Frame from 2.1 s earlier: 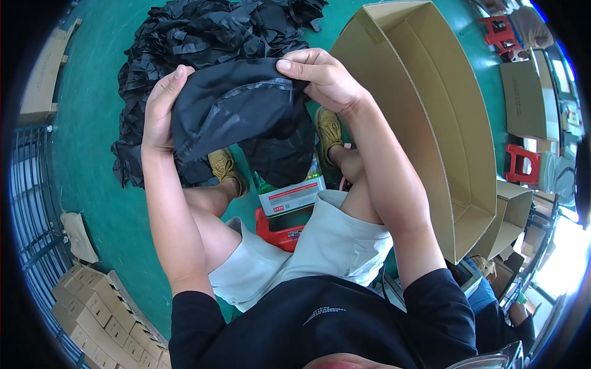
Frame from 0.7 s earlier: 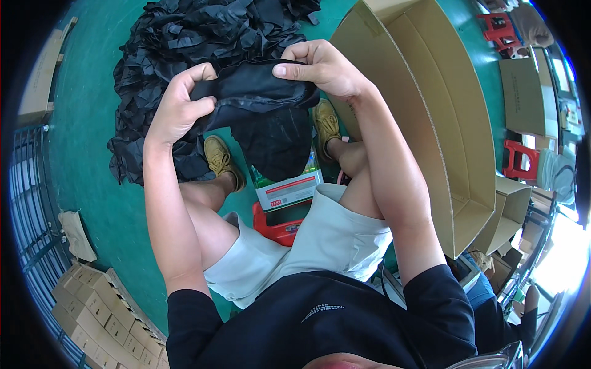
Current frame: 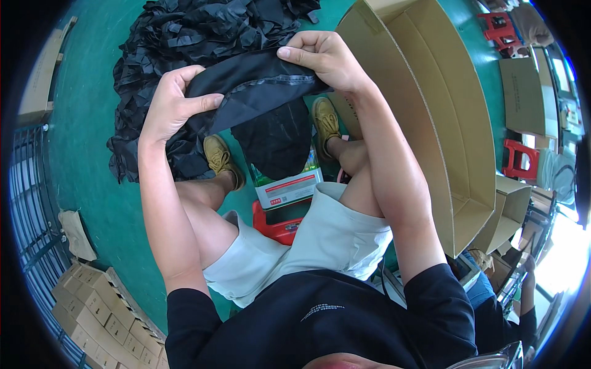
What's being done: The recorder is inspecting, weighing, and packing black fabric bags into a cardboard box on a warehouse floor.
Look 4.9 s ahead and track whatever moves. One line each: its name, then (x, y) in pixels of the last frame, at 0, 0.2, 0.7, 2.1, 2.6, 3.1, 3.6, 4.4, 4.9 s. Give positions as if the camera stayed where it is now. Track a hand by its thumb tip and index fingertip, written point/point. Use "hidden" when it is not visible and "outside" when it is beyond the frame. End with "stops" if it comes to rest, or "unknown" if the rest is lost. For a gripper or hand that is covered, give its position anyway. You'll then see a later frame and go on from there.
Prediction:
black fabric bag: (254, 88) (254, 87) (243, 89) (257, 96) (252, 97) (258, 93) (257, 100) (248, 83) (245, 85)
left hand: (224, 101)/(219, 87) (222, 89)/(216, 80) (214, 83)/(207, 82) (223, 66)/(237, 69) (241, 93)/(243, 81) (245, 111)/(246, 92) (221, 110)/(225, 95) (155, 58)/(192, 43) (148, 66)/(179, 49)
right hand: (280, 53)/(284, 60) (275, 74)/(278, 72) (280, 80)/(280, 73) (273, 67)/(282, 59) (270, 77)/(279, 73) (277, 61)/(280, 64) (287, 57)/(284, 63) (306, 31)/(298, 39) (295, 56)/(298, 64)

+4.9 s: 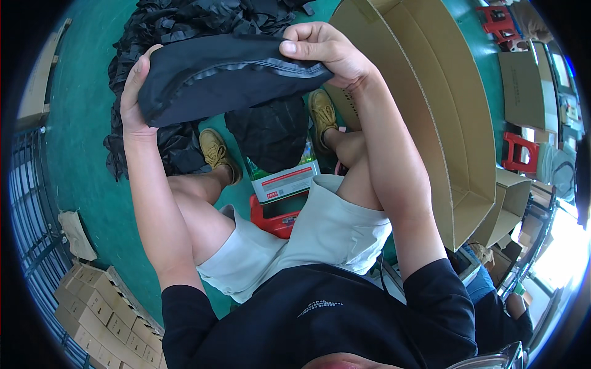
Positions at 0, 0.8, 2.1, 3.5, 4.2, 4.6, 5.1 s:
black fabric bag: (233, 77) (243, 76) (249, 112) (265, 119) stops
left hand: (136, 63)/(167, 44) (180, 64)/(193, 63) (199, 105)/(204, 112) (235, 97)/(238, 103) (231, 123)/(218, 124) (239, 134)/(230, 135) (240, 137)/(235, 140)
right hand: (283, 45)/(286, 53) (282, 34)/(269, 43) (293, 80)/(288, 83) (287, 83)/(296, 85) (297, 110)/(306, 104) (292, 116)/(299, 115) (294, 120)/(299, 118)

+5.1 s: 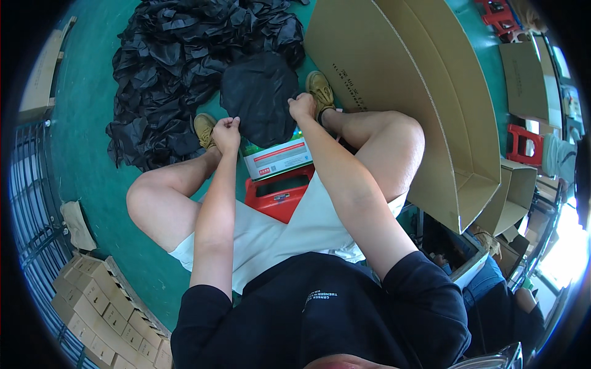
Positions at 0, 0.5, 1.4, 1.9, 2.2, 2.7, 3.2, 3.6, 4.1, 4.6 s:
left hand: (237, 117)/(232, 121) (238, 123)/(235, 126) (272, 97)/(259, 77) (284, 143)/(268, 119) (290, 160)/(273, 134) (289, 170)/(270, 139) (285, 177)/(270, 139) (280, 176)/(274, 139) (182, 106)/(175, 101) (175, 112)/(173, 113)
right hand: (290, 100)/(296, 99) (294, 107)/(299, 105) (295, 110)/(301, 105) (275, 89)/(281, 77) (276, 68)/(279, 54) (285, 64)/(286, 47) unknown

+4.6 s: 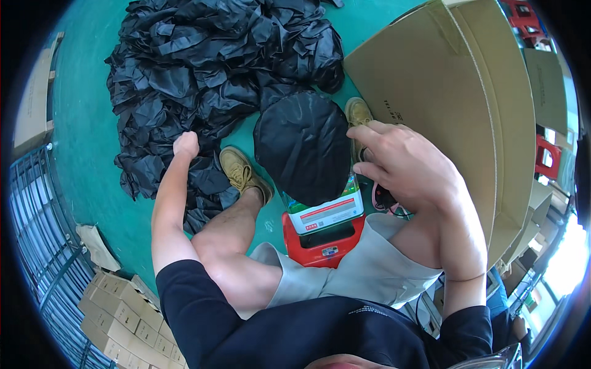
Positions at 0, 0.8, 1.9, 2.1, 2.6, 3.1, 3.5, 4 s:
black fabric bag: (189, 159) (364, 134) (300, 125) (299, 127) (265, 83) (317, 96) (316, 127) (325, 125)
left hand: (195, 144)/(192, 144) (368, 207)/(358, 197) (203, 85)/(233, 66) (199, 83)/(235, 63) (333, 102)/(309, 111) (275, 107)/(279, 126) (193, 70)/(241, 56) (246, 130)/(263, 69)
right hand: (363, 166)/(358, 136) (345, 102)/(318, 97) (317, 41)/(319, 63) (315, 48)/(325, 60) (318, 26)/(274, 94) (341, 76)/(314, 46) (367, 104)/(306, 64) (397, 94)/(334, 47)

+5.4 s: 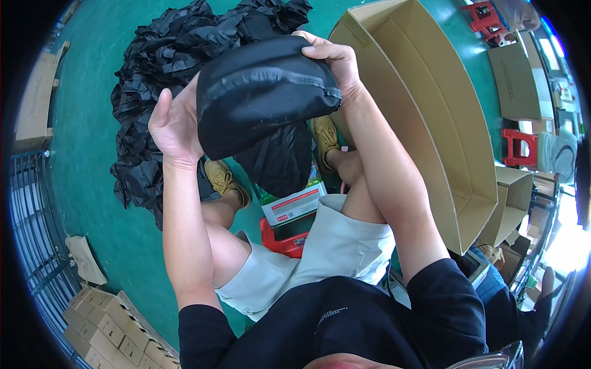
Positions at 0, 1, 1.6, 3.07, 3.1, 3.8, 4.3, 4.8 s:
black fabric bag: (266, 94) (257, 105) (262, 89) (269, 127) (268, 126) (273, 147) (267, 139) (267, 144)
left hand: (162, 90)/(217, 64) (168, 109)/(187, 72) (163, 83)/(184, 70) (227, 115)/(233, 114) (227, 114)/(233, 113) (231, 135)/(234, 142) (245, 157)/(231, 155) (254, 172)/(237, 169)
right hand: (310, 52)/(291, 40) (326, 78)/(288, 78) (329, 50)/(319, 50) (289, 98)/(287, 98) (288, 97)/(286, 97) (301, 111)/(306, 115) (298, 138)/(304, 134) (304, 152)/(305, 145)

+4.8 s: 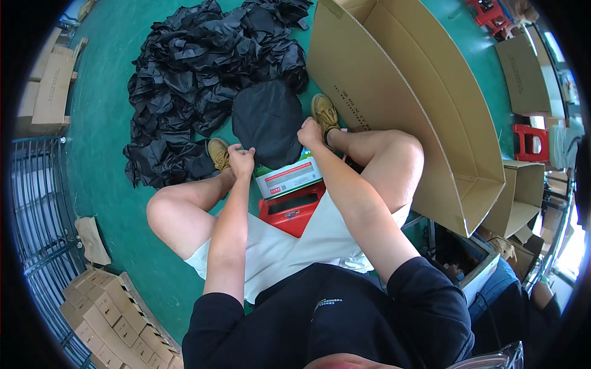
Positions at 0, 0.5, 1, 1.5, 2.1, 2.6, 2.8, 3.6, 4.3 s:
left hand: (254, 149)/(238, 146) (287, 158)/(271, 134) (293, 173)/(283, 150) (284, 155)/(282, 153) (285, 159)/(284, 159) (289, 160)/(286, 154) (288, 158)/(285, 153) (281, 156)/(280, 153) (285, 169)/(284, 163)
right hand: (303, 131)/(305, 125) (286, 125)/(286, 114) (285, 95)/(285, 79) (285, 93)/(287, 78) unknown

